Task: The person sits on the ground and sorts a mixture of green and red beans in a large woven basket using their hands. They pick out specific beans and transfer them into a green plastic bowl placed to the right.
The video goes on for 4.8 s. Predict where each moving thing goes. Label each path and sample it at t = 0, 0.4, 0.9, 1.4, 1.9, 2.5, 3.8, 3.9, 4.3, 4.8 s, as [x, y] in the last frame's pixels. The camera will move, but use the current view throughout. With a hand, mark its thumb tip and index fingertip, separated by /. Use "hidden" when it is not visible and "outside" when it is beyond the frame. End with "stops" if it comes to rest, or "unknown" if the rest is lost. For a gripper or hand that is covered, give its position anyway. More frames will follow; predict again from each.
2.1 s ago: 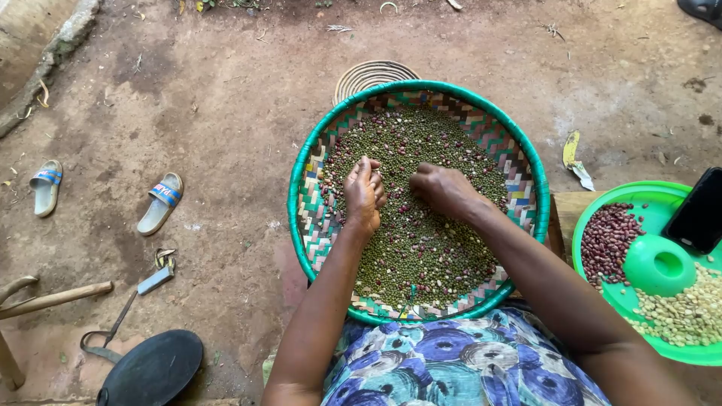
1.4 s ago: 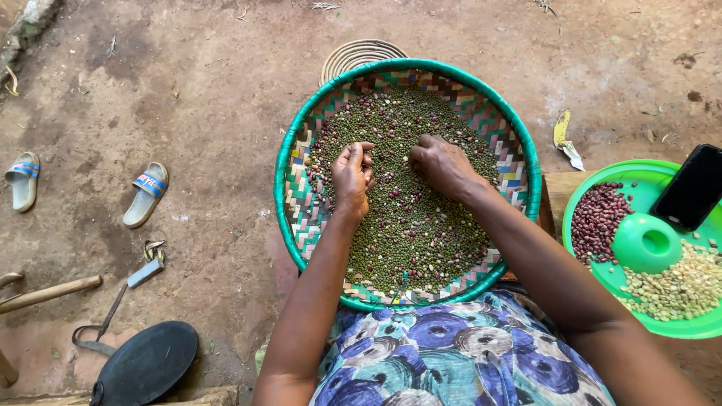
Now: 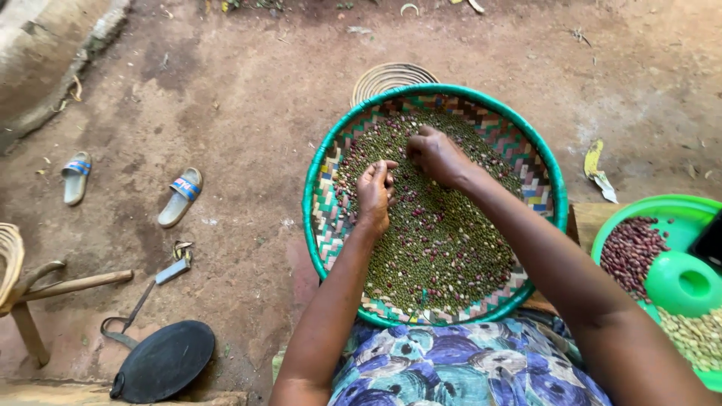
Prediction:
left hand: [379, 160]/[392, 165] [381, 163]/[393, 168] [384, 164]/[395, 169] [386, 164]/[397, 169] [387, 164]/[399, 169] [386, 164]/[397, 169] [391, 178]/[386, 179] [391, 176]/[386, 179] [388, 168]/[391, 180] [381, 164]/[391, 172]
right hand: [411, 162]/[408, 154] [413, 161]/[413, 154] [423, 144]/[420, 139] [420, 149]/[421, 142] [409, 169]/[408, 162] [413, 152]/[414, 153] [413, 165]/[418, 159] [411, 164]/[415, 151] [407, 172]/[409, 166] [408, 171]/[412, 165]

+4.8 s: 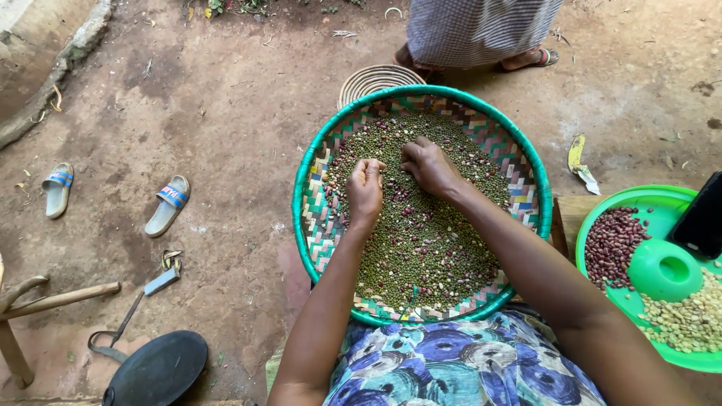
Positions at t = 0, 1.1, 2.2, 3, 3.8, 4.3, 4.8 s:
left hand: [374, 160]/[384, 168] [324, 158]/[340, 165] [386, 182]/[388, 181] [396, 185]/[390, 206] [398, 186]/[397, 185] stops
right hand: [401, 167]/[405, 160] [421, 198]/[417, 193] [421, 183]/[420, 175] [394, 134]/[389, 117] [381, 151]/[381, 134] [403, 127]/[393, 126] [398, 158]/[399, 150]

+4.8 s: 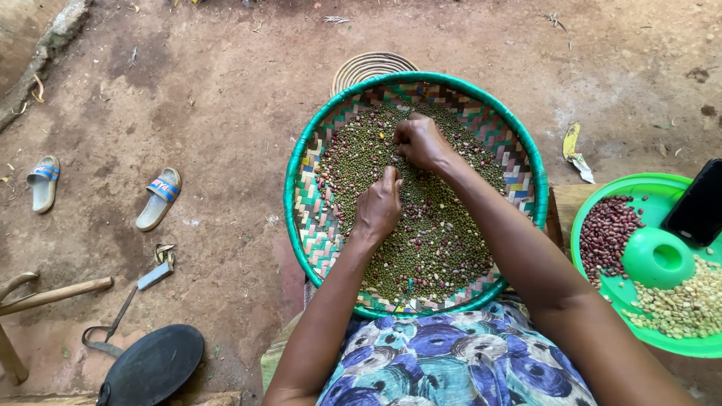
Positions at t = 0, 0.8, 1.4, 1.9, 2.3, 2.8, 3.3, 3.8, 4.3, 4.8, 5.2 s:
handful of red beans: hidden hidden hidden [385, 196] hidden hidden hidden hidden hidden [389, 247] [395, 249]
left hand: [398, 183]/[398, 181] [398, 182]/[397, 182] [396, 184]/[395, 182] [354, 156]/[396, 169] [335, 157]/[351, 167] [332, 163]/[350, 171] [330, 158]/[350, 165] [331, 158]/[353, 170] [348, 169]/[361, 177] [379, 212]/[393, 216] [386, 216]/[400, 221]
right hand: [397, 151]/[397, 143] [385, 125]/[385, 122] [371, 134]/[373, 128] [387, 145]/[375, 143] [389, 245]/[372, 205] [363, 243]/[359, 216] [412, 216]/[418, 183] [416, 205]/[417, 210] [403, 151]/[409, 145] [402, 193]/[403, 183] [421, 233]/[419, 217]

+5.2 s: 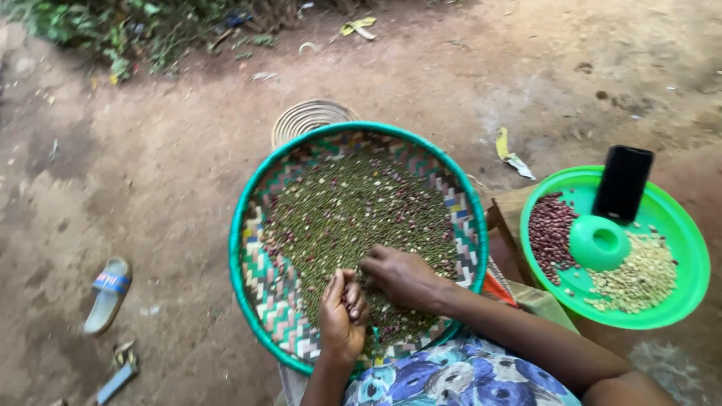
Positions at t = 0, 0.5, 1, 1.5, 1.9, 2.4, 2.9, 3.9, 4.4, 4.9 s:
handful of red beans: [351, 304] [345, 300] [339, 265] hidden hidden hidden hidden hidden hidden hidden
left hand: [334, 274]/[349, 276] [321, 268]/[337, 273] [324, 231]/[338, 232] [363, 254]/[360, 260] [371, 258]/[363, 259] [376, 257]/[371, 255] [379, 255]/[372, 254] [367, 251]/[359, 255] [363, 244]/[360, 251] [341, 235]/[352, 262]
right hand: [372, 282]/[366, 267] [400, 234]/[397, 232] [377, 222]/[377, 220] [384, 229]/[377, 227] [378, 254]/[381, 249] [378, 243]/[377, 245] [387, 240]/[383, 233] [379, 215]/[378, 211] [374, 228]/[375, 222] [385, 232]/[384, 218]

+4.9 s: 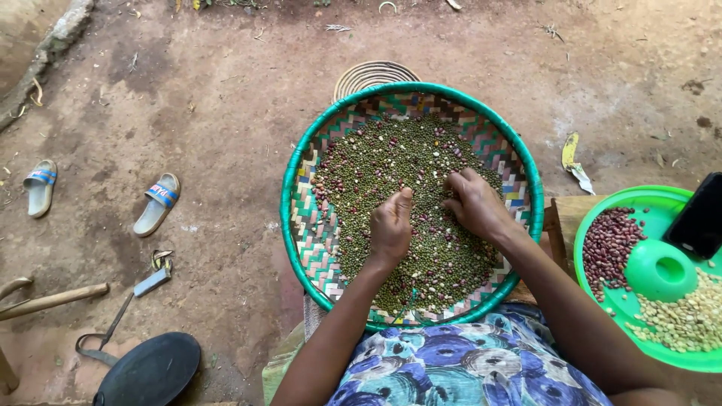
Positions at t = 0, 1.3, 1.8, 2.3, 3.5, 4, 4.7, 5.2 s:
handful of red beans: hidden hidden [399, 224] [381, 213] [402, 222] [400, 212] [389, 218] [383, 221]
left hand: [405, 192]/[408, 222] [395, 199]/[402, 204] [392, 196]/[405, 203] [371, 194]/[382, 189] [413, 219]/[385, 177] [356, 199]/[376, 174] [358, 198]/[374, 203] [364, 199]/[377, 193]
right hand: [444, 203]/[448, 188] [438, 212]/[436, 204] [413, 204]/[395, 200] [425, 238]/[403, 213] [405, 219]/[387, 181] [408, 194]/[383, 164] [411, 226]/[407, 216] [440, 174]/[431, 174]

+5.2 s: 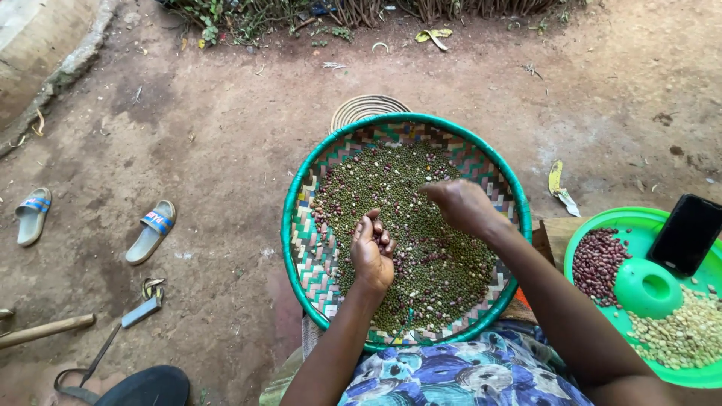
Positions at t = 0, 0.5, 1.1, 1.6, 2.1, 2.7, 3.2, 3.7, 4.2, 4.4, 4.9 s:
handful of red beans: [379, 239] hidden hidden hidden hidden hidden hidden hidden [396, 261] hidden hidden
left hand: [361, 217]/[374, 212] [358, 216]/[370, 213] [395, 202]/[389, 203] [395, 205]/[391, 203] [374, 208]/[381, 220] [397, 265]/[393, 260] [416, 260]/[414, 252] [413, 247]/[409, 246] [369, 224]/[396, 243] [375, 227]/[388, 236] [347, 228]/[363, 231]
right hand: [433, 194]/[424, 194] [422, 182]/[417, 176] [419, 184]/[418, 183] [412, 199]/[414, 194] [421, 230]/[418, 226] [422, 263]/[421, 256] [426, 254]/[426, 247] [418, 249]/[427, 243] [402, 242]/[384, 240] [418, 230]/[403, 224] [402, 264]/[396, 259]

